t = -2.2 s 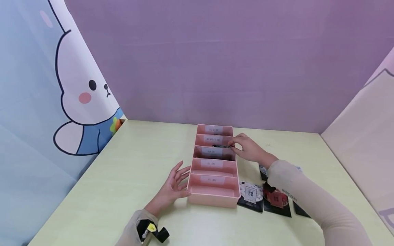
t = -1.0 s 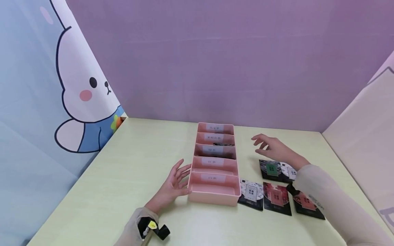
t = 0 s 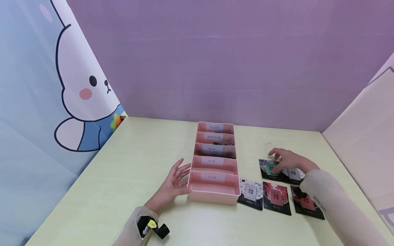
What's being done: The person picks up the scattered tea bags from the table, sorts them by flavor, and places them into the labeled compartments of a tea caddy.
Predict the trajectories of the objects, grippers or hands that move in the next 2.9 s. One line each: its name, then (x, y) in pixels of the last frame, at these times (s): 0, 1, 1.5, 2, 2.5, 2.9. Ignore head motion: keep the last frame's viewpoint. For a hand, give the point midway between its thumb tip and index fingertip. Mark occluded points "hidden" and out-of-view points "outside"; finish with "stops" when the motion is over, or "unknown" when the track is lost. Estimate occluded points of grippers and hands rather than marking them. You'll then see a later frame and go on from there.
green and black tea bag: (270, 169) (269, 163) (267, 157) (263, 151) (249, 143) (234, 140)
right hand: (269, 164) (268, 158) (268, 152) (266, 144) (254, 136) (239, 135)

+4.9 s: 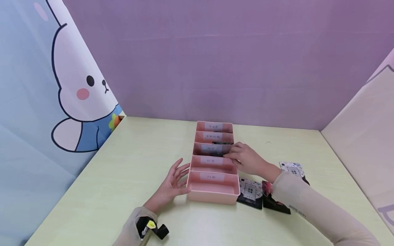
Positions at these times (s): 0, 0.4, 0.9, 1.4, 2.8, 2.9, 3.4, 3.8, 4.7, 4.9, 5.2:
white and black tea bag: (294, 171) (294, 171) (294, 171) (294, 171) (294, 171) (294, 171) (294, 174) (296, 172) (286, 158) (281, 155) (274, 152)
right hand: (226, 158) (227, 159) (237, 155) (249, 153) (288, 164) (290, 166) (294, 171) (294, 167) (287, 151) (282, 147) (276, 143)

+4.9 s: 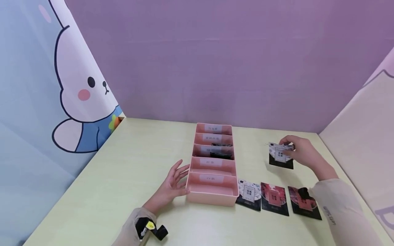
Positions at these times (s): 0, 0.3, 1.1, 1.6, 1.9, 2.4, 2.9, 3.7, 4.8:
white and black tea bag: (281, 156) (274, 152) (251, 149) (237, 150) (225, 157) (217, 165) (208, 185) (203, 191) (207, 191)
right hand: (281, 149) (275, 145) (257, 144) (243, 147) (231, 153) (222, 162) (213, 182) (210, 198) (244, 182)

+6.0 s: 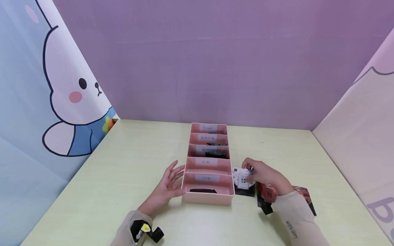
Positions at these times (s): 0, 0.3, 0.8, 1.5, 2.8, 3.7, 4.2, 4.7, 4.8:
white and black tea bag: (244, 182) (246, 176) (249, 167) (245, 163) (220, 182) (215, 188) stops
right hand: (243, 176) (247, 169) (254, 159) (252, 155) (224, 178) (223, 191) (226, 188) (249, 180) (256, 181)

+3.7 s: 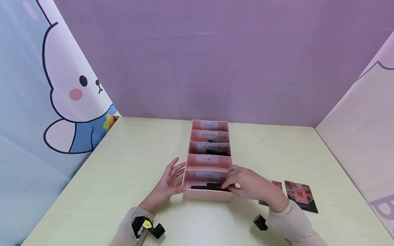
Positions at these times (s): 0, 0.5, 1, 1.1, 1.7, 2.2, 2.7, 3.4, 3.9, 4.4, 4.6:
red and black tea bag: (271, 193) (271, 193) (271, 193) (271, 193) (271, 193) (269, 192) (265, 191) (263, 191) (260, 189) (256, 177) (254, 171)
right hand: (224, 189) (227, 185) (250, 177) (257, 178) (273, 187) (273, 188) (265, 189) (262, 189) (266, 183) (262, 172) (261, 168)

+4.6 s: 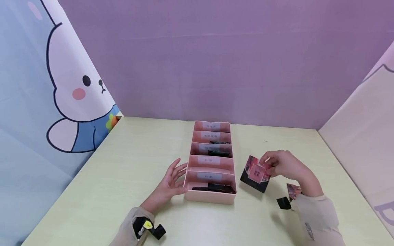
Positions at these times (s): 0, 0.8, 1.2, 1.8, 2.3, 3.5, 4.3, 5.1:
red and black tea bag: (256, 174) (247, 158) (236, 153) (226, 148) (228, 139) (217, 171) stops
right hand: (263, 170) (256, 154) (245, 148) (237, 144) (240, 136) (224, 170) (226, 173) (234, 167)

